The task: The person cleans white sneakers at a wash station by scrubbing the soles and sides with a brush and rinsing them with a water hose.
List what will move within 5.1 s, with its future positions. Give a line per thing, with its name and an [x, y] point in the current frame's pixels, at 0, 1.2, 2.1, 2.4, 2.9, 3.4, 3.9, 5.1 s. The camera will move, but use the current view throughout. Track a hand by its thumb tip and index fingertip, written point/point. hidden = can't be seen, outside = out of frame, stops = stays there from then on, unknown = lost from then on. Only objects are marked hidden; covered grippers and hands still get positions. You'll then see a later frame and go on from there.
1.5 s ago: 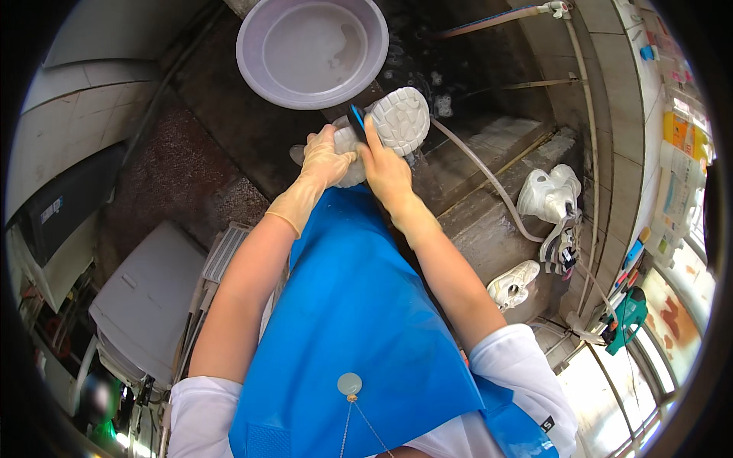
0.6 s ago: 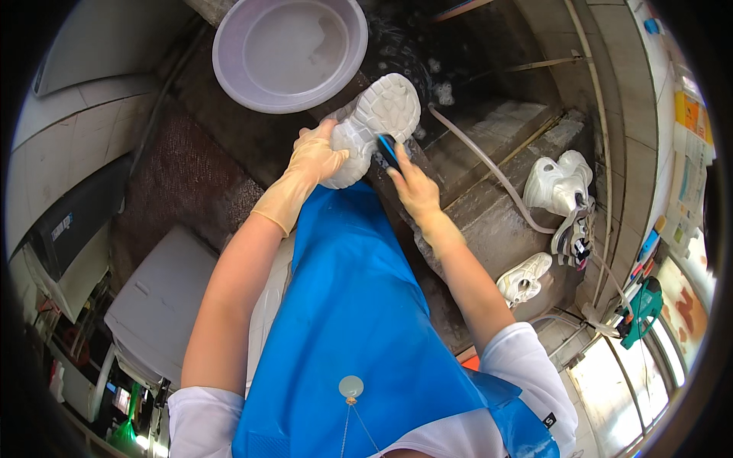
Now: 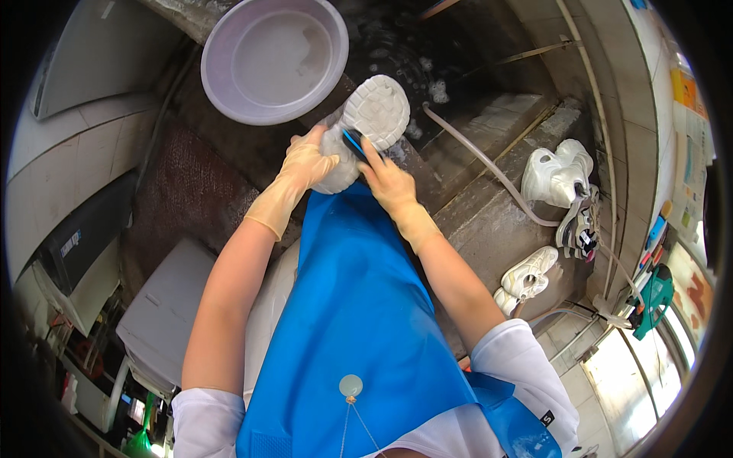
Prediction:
white sneaker: [359, 131] [362, 130] [346, 143] [342, 150] [357, 133] [363, 128] [368, 132] [370, 133]
blue and black scrub brush: [357, 147] [382, 120] [381, 96] [301, 60] [365, 171] [338, 124] [366, 140] [363, 165]
left hand: [336, 160]/[325, 127] [339, 159]/[327, 125] [320, 161]/[304, 144] [327, 161]/[319, 145] [318, 158]/[319, 144] [318, 157]/[315, 143] [331, 149]/[329, 139] [332, 151]/[327, 139]
right hand: [360, 170]/[363, 140] [377, 141]/[394, 113] [371, 116]/[390, 83] [304, 74]/[310, 53] [372, 191]/[375, 159] [343, 147]/[355, 114] [368, 160]/[377, 130] [360, 184]/[365, 151]

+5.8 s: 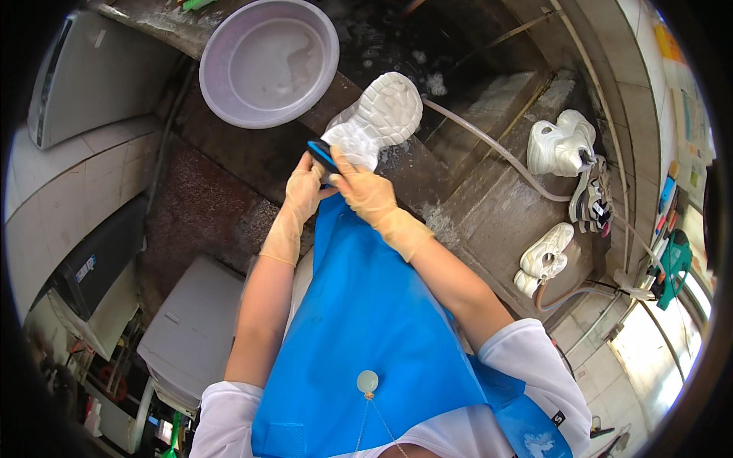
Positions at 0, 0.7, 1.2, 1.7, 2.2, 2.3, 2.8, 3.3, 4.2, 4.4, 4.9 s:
white sneaker: [371, 124] [371, 122] [363, 130] [368, 129] [363, 131] [365, 131] [363, 129] [365, 130] [363, 139] [345, 159] [343, 144]
blue and black scrub brush: [324, 158] [319, 129] [378, 175] [349, 123] [375, 187] [363, 164] [367, 151] [358, 141] [463, 178] [452, 165] [404, 123]
left hand: [324, 162]/[323, 146] [324, 156]/[322, 142] [324, 160]/[321, 146] [328, 159]/[325, 143] [325, 163]/[322, 149] [328, 162]/[324, 147] [325, 161]/[322, 145] [324, 162]/[322, 147] [394, 121]/[376, 75] [350, 157]/[313, 98] [312, 174]/[289, 154]
right hand: [335, 182]/[337, 149] [340, 164]/[342, 129] [374, 178]/[377, 144] [359, 155]/[367, 123] [368, 196]/[369, 165] [362, 184]/[365, 151] [367, 166]/[374, 136] [363, 166]/[371, 134] [458, 197]/[480, 169] [449, 183]/[466, 155] [402, 137]/[415, 110]

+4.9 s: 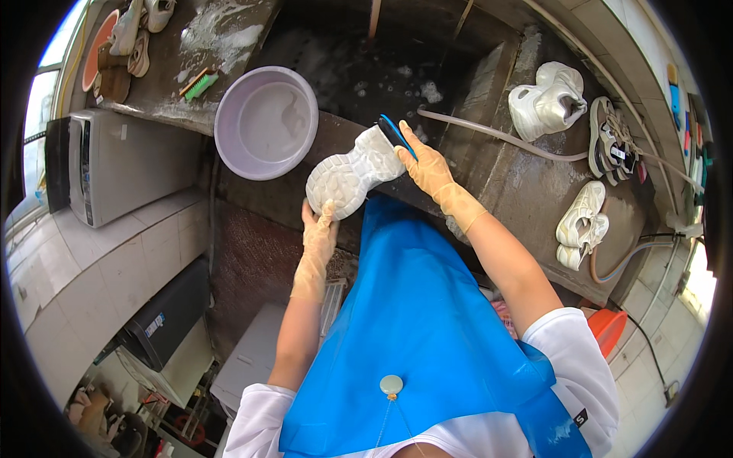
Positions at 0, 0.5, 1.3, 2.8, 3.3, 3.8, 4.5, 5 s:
blue and black scrub brush: [396, 137] [402, 177] [403, 153] [391, 127] [413, 186] [389, 188] [414, 173] [388, 112]
left hand: [332, 204]/[313, 192] [375, 184]/[354, 142] stops
right hand: [398, 151]/[403, 123] [407, 193]/[408, 163] [408, 163]/[403, 135] [403, 152]/[409, 125] [408, 191]/[418, 162] [392, 200]/[394, 170] [411, 184]/[423, 159] [403, 126]/[406, 117]

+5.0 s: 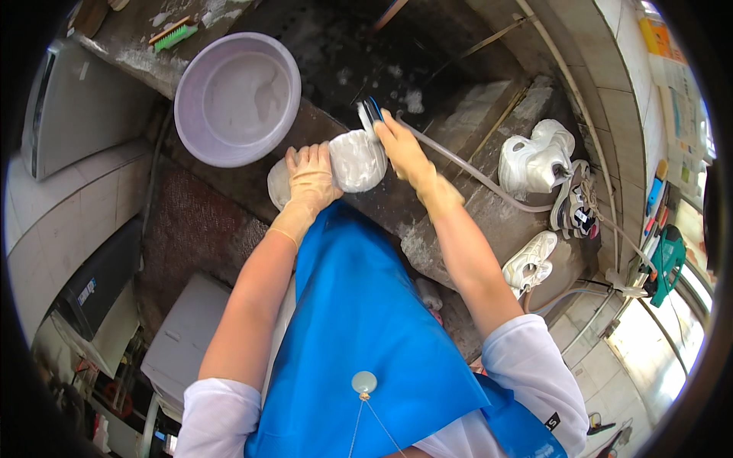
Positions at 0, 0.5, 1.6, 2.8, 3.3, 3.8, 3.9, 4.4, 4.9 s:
blue and black scrub brush: [372, 119] [395, 176] [385, 181] [380, 165] [346, 126] [385, 200] [379, 155] [393, 123] [403, 175]
right hand: [385, 139]/[388, 127] [404, 164]/[394, 169] [382, 188]/[393, 156] [374, 183]/[383, 148] [344, 158]/[349, 125] [381, 207]/[387, 173] [377, 181]/[384, 146] [386, 143]/[392, 124] [407, 170]/[397, 175]

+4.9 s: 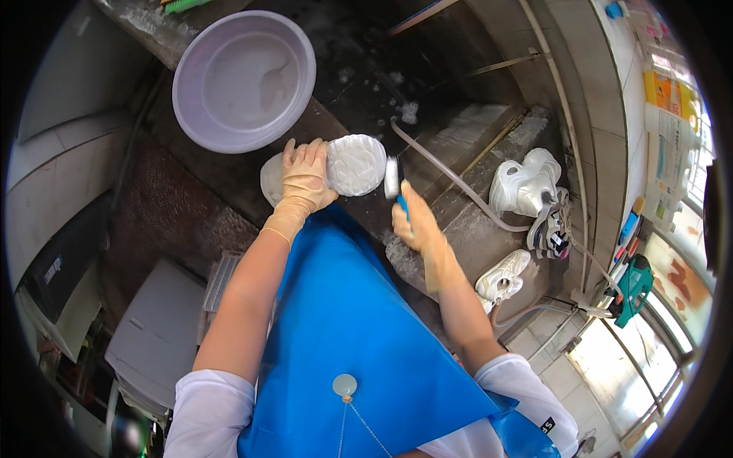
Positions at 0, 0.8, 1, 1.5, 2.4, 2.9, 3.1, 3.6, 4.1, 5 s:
white sneaker: [326, 171] [326, 156] [327, 154] [296, 154] [135, 116] [494, 269] [521, 262] [529, 269] [547, 331] [530, 298]
blue and black scrub brush: [396, 183] [443, 238] [445, 256] [415, 214] outside outside outside hidden hidden hidden
left hand: [334, 188]/[327, 143] [322, 186]/[318, 126] [321, 186]/[318, 132] [290, 201]/[279, 127] [147, 144]/[121, 88] [471, 283]/[506, 189] [491, 278]/[523, 216] [506, 280]/[540, 227] [531, 336]/[559, 310] [522, 294]/[533, 289]
right hand: [404, 180]/[393, 183] [442, 262]/[440, 246] [444, 274]/[437, 271] [399, 220]/[406, 216] [437, 297]/[433, 292] [412, 327]/[410, 322] [429, 323]/[427, 320] [439, 334]/[438, 332] [485, 341]/[486, 339] [551, 307]/[562, 307]

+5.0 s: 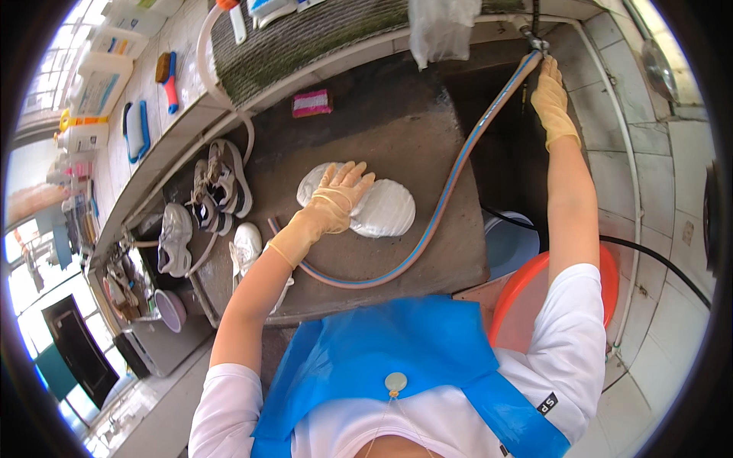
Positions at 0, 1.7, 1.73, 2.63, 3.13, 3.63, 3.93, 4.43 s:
orange and blue water hose: [439, 218] [455, 335] [458, 333] [521, 301] [492, 296] [485, 296] [481, 268] [521, 298]
left hand: [345, 214]/[367, 176] [332, 194]/[358, 186] [335, 194]/[360, 186] [341, 207]/[340, 190] [329, 189]/[345, 192] [320, 196]/[321, 171] [295, 203]/[296, 189] [342, 210]/[350, 200]
right hand: [541, 85]/[551, 56] [382, 337]/[377, 305] [385, 337]/[380, 305] [445, 316]/[442, 282] [405, 322]/[398, 283] [395, 323]/[385, 282] [366, 293]/[358, 255] [439, 309]/[439, 276]

